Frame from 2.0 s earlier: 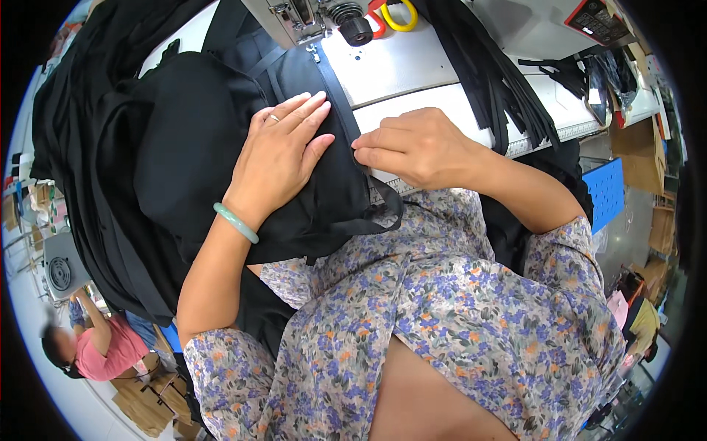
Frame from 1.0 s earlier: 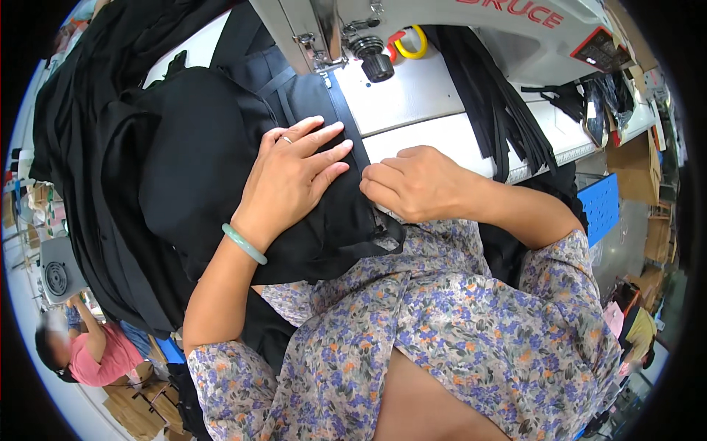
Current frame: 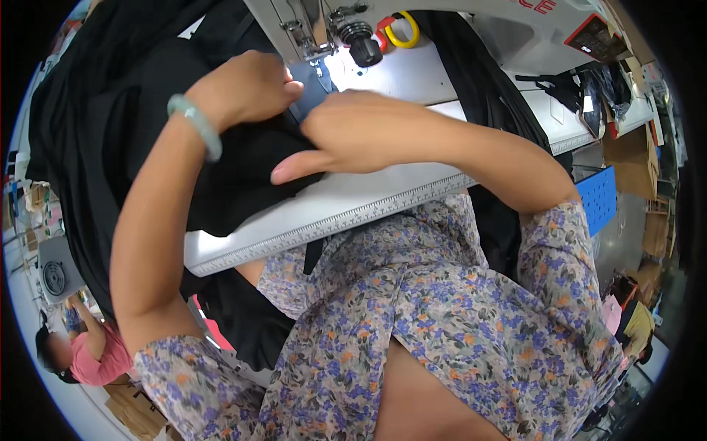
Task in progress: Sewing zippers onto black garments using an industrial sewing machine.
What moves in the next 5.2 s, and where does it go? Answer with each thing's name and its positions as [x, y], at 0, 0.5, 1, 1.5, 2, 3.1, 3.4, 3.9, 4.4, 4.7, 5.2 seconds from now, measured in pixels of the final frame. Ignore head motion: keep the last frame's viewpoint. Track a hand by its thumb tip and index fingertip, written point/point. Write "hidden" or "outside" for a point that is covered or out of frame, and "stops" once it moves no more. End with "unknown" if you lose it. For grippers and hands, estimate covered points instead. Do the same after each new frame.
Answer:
black garment: [210, 143] [216, 160] [220, 157] [220, 156] [216, 152] [213, 129] [210, 125] [209, 120] [211, 117] [207, 112] [201, 101]
black zipper: [320, 83] [344, 120] [339, 125] [338, 123] [348, 118] [342, 99] [337, 109] [342, 114] [338, 118] [341, 119] [335, 112]
left hand: [296, 88]/[275, 95] [270, 131]/[288, 91] [308, 140]/[318, 135] [315, 131]/[325, 114] [324, 133]/[335, 111] [327, 133]/[321, 105] [331, 130]/[323, 112] [327, 132]/[325, 115] [327, 133]/[324, 115] [329, 136]/[335, 107] [318, 114]/[318, 100]
right hand: [298, 177]/[344, 149] [370, 222]/[361, 208] [363, 113]/[344, 109] [366, 125]/[353, 122] [375, 121]/[360, 116] [358, 87]/[344, 83] [365, 110]/[349, 105] [372, 112]/[356, 110] [369, 123]/[352, 116] [372, 128]/[359, 119] [346, 100]/[356, 88]

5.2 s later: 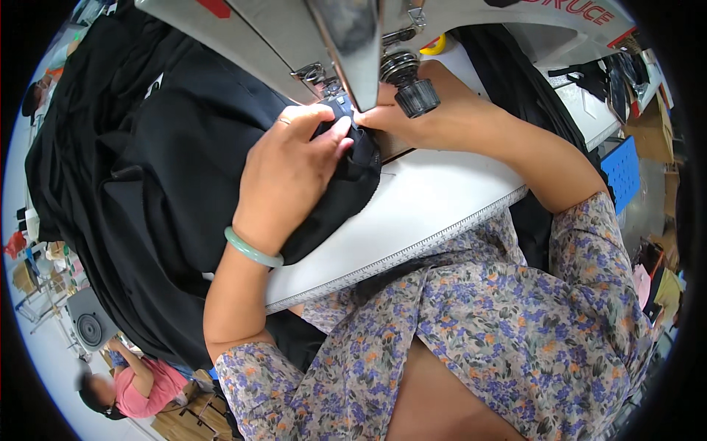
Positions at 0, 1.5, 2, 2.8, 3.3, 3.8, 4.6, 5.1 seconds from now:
black garment: [204, 154] [184, 143] [193, 158] [212, 170] [223, 183] [230, 215] [245, 211] [231, 232]
black zipper: [362, 141] [346, 109] [348, 115] [350, 123] [358, 129] [357, 135] [360, 135] [360, 129]
left hand: [342, 145]/[339, 129] [253, 214]/[237, 204] [233, 178]/[207, 192] [323, 301]/[306, 274] [243, 158]/[234, 118] [289, 151]/[289, 148] [191, 100]/[178, 107] [328, 159]/[316, 130]
right hand: [373, 126]/[381, 109] [359, 163]/[360, 152] [337, 157]/[337, 141] [369, 202]/[353, 182] [373, 231]/[340, 207] [365, 232]/[337, 206] [366, 225]/[343, 193] [367, 236]/[342, 208]

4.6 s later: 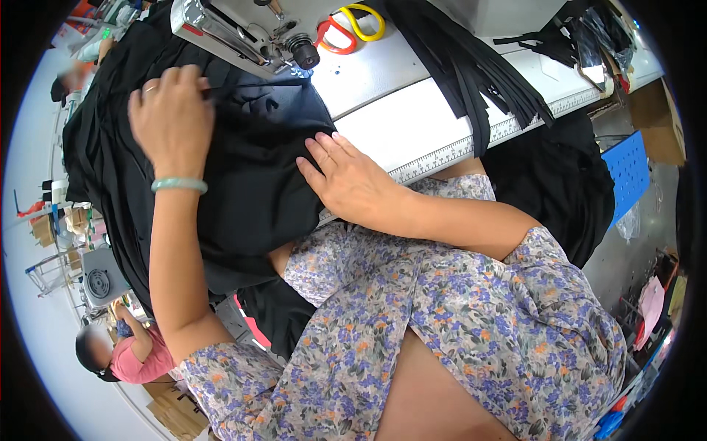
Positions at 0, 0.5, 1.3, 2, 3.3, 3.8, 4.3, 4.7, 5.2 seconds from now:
black garment: [226, 160] [216, 176] [211, 165] [210, 166] [200, 153] [205, 167] [203, 168] [199, 165] [197, 161]
black zipper: [321, 108] [318, 102] [348, 134] [346, 138] [340, 122] [336, 132] [333, 143] [331, 148] [325, 148]
left hand: [196, 83]/[188, 88] [289, 124]/[281, 102] [319, 137]/[314, 108] [324, 157]/[323, 130] [322, 152]/[319, 119] [313, 161]/[319, 133] [315, 165]/[315, 143] [311, 158]/[313, 126] [308, 139]/[313, 125]
right hand: [328, 183]/[308, 155] [328, 193]/[305, 166] [356, 90]/[335, 91] [369, 116]/[341, 114] [326, 98]/[334, 92] [342, 108]/[326, 107] [356, 126]/[338, 123] [361, 135]/[348, 131] [365, 130]/[350, 126]

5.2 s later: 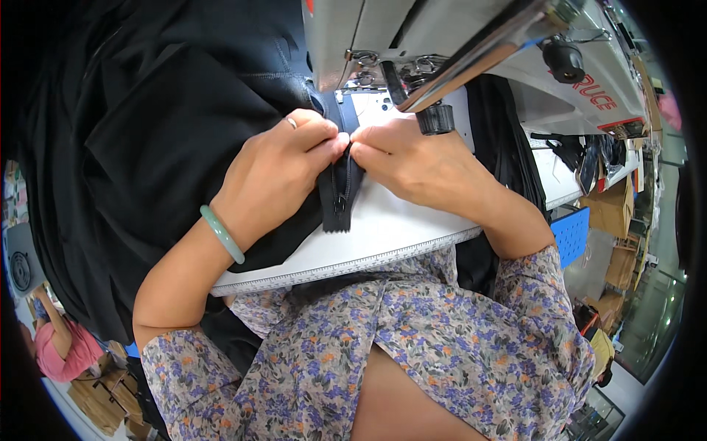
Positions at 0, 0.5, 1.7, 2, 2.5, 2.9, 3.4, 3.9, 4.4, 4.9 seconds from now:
black garment: [177, 138] [177, 129] [145, 123] [149, 162] [154, 217] [148, 378] [154, 255] [180, 228] [205, 224] [147, 273]
black zipper: [340, 171] [332, 148] [291, 123] hidden hidden hidden hidden hidden hidden hidden
left hand: [327, 156]/[338, 142] [308, 128]/[325, 120] [264, 143]/[277, 96] [186, 230]/[148, 228] [249, 263]/[302, 239] [120, 319]/[137, 258] unknown
right hand: [384, 164]/[372, 156] [361, 130]/[368, 128] [366, 120]/[340, 110] [311, 108]/[250, 106] [68, 163]/[70, 160] outside [223, 285]/[223, 270] [298, 253]/[293, 235] [361, 254]/[359, 244] [335, 334]/[334, 324]

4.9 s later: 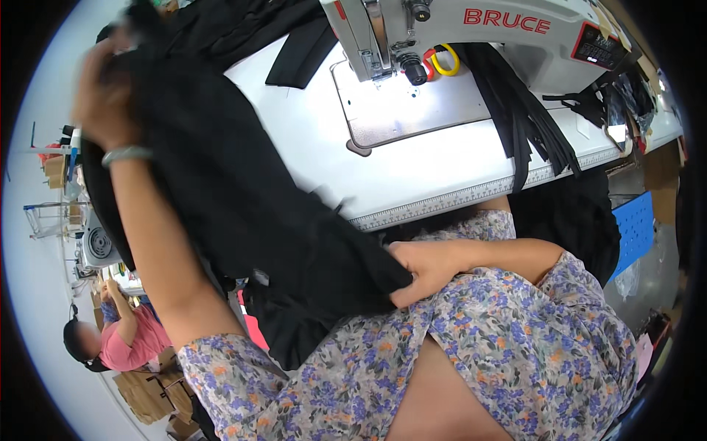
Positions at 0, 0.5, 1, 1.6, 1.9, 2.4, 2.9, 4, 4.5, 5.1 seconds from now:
black garment: [243, 204] [272, 205] [258, 187] [263, 195] [263, 197] [265, 196] [268, 199] [259, 194] [257, 200] [267, 220]
black zipper: hidden [333, 110] [335, 136] [331, 145] [324, 141] [325, 141] [307, 145] [321, 167] [326, 171] [344, 176]
white tailor's chalk: [583, 130] [583, 130] [583, 130] [583, 130] [583, 130] [583, 130] [583, 130] [583, 130] [584, 122] [585, 112]
left hand: [116, 71]/[121, 50] [320, 110]/[314, 108] [331, 117]/[323, 104] [290, 111]/[294, 99] [285, 116]/[293, 104] [292, 111]/[307, 102] [243, 115]/[253, 109] [330, 235]/[325, 218] [330, 239]/[323, 233] [352, 239]/[350, 235]
right hand: [396, 302]/[396, 295] [413, 235]/[427, 216] [375, 215]/[378, 208] [317, 131]/[302, 119] [323, 124]/[305, 117] [324, 129]/[306, 121] [329, 155]/[323, 150] [354, 271]/[345, 264] [546, 128]/[546, 125] [583, 111]/[600, 120]

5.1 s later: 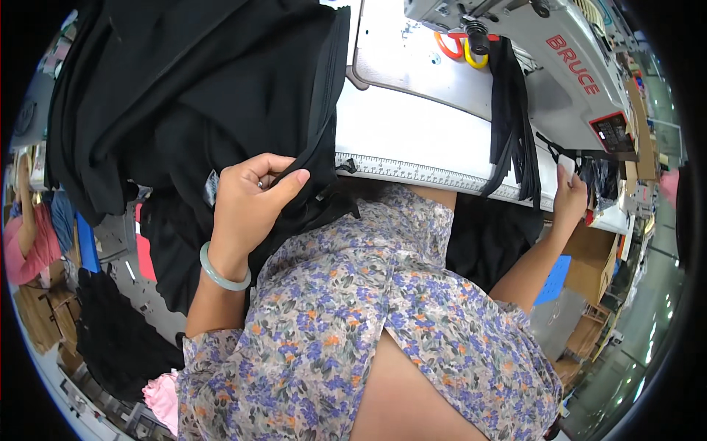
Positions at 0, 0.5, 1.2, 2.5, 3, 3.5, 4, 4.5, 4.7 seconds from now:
black garment: [210, 116] [200, 131] [204, 136] [210, 117] [200, 129] [200, 128] [202, 125] [211, 101] [206, 87]
black zipper: [326, 99] [320, 98] [327, 89] [328, 88] [329, 89] [330, 89] [328, 92] [322, 104] [313, 107]
white tailor's chalk: [566, 166] [319, 169] [287, 175] [431, 155] [314, 182] [306, 193] [556, 168] [577, 180] [577, 180]
left hand: [304, 174]/[301, 169] [294, 171]/[302, 164] [297, 174]/[301, 164] [293, 165]/[295, 160] [297, 164]/[301, 159] [297, 166]/[300, 161] [291, 164]/[297, 157] [291, 231]/[294, 158] [293, 232]/[291, 162]
right hand: [561, 164]/[570, 180] [339, 171]/[340, 159] [316, 173]/[317, 163] [411, 165]/[416, 160] [325, 171]/[333, 169] [319, 167]/[324, 163] [552, 161]/[553, 175] [345, 211]/[356, 192] [294, 220]/[303, 204]

